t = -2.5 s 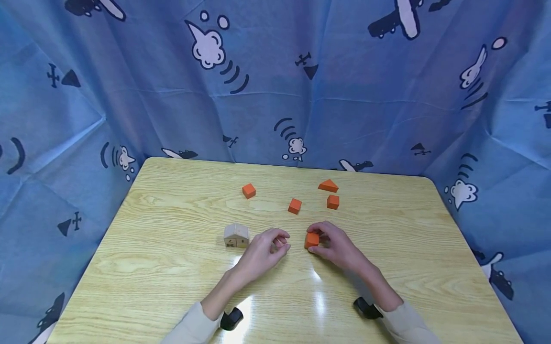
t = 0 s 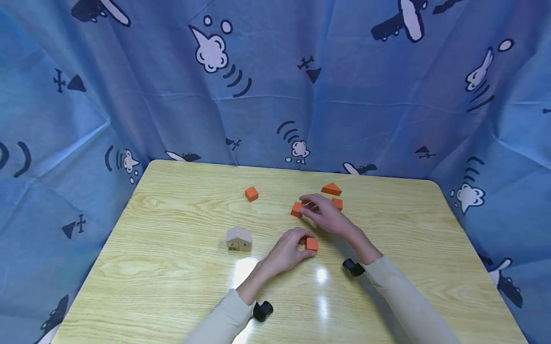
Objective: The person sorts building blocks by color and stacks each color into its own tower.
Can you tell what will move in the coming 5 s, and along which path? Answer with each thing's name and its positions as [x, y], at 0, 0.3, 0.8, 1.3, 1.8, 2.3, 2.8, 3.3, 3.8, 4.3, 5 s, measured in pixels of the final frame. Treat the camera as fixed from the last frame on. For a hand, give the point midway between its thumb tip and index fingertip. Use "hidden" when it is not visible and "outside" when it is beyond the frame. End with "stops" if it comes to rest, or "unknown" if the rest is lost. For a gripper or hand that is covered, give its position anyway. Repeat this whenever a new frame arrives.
orange cube block: [297, 209] [298, 209] [305, 214] [318, 223] [326, 237] [324, 245] stops
right hand: [309, 205] [306, 208] [312, 212] [323, 222] [331, 236] [328, 246] [329, 242] [329, 215] [312, 198] [294, 190] [270, 190]

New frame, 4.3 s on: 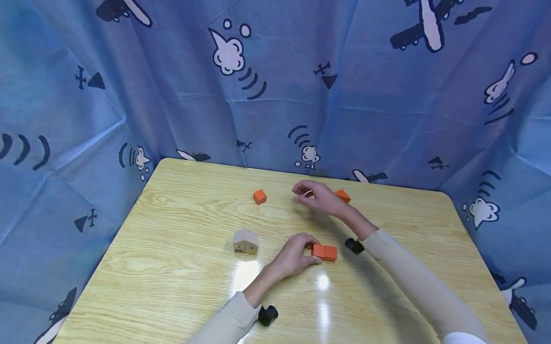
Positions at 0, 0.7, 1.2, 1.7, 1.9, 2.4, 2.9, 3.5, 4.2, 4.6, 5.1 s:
orange cube block: [260, 197] [260, 197] [259, 198] [268, 201] [272, 201] [285, 205] [300, 208] [318, 212] [328, 234] [325, 244] [322, 247]
right hand: [303, 195] [279, 194] [270, 198] [277, 201] [280, 201] [291, 205] [304, 207] [322, 212] [333, 234] [329, 245] [326, 249]

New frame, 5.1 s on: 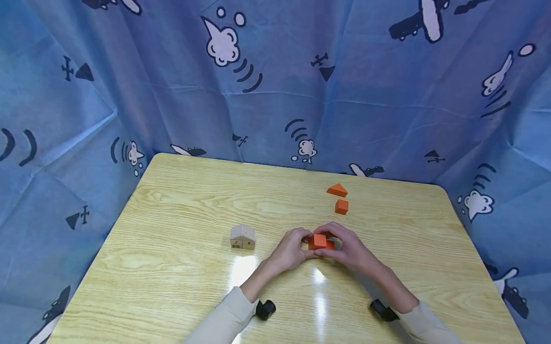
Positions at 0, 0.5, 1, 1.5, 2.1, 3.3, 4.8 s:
orange cube block: [342, 206] [342, 206] [342, 206] [342, 206] [342, 206] [343, 213] [333, 243]
right hand: [323, 243] [324, 244] [324, 244] [332, 233] [348, 210] [349, 211] [338, 244]

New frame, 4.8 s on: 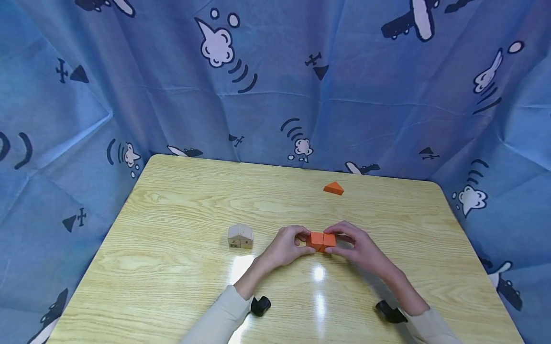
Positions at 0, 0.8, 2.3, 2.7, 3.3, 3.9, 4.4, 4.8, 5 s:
orange triangular block: [334, 188] [334, 188] [334, 188] [332, 188] [332, 192] [333, 201] [333, 207] [330, 216] [328, 223]
right hand: [334, 242] [332, 243] [346, 186] [342, 182] [341, 190] [342, 198] [343, 207] [340, 217] [338, 224]

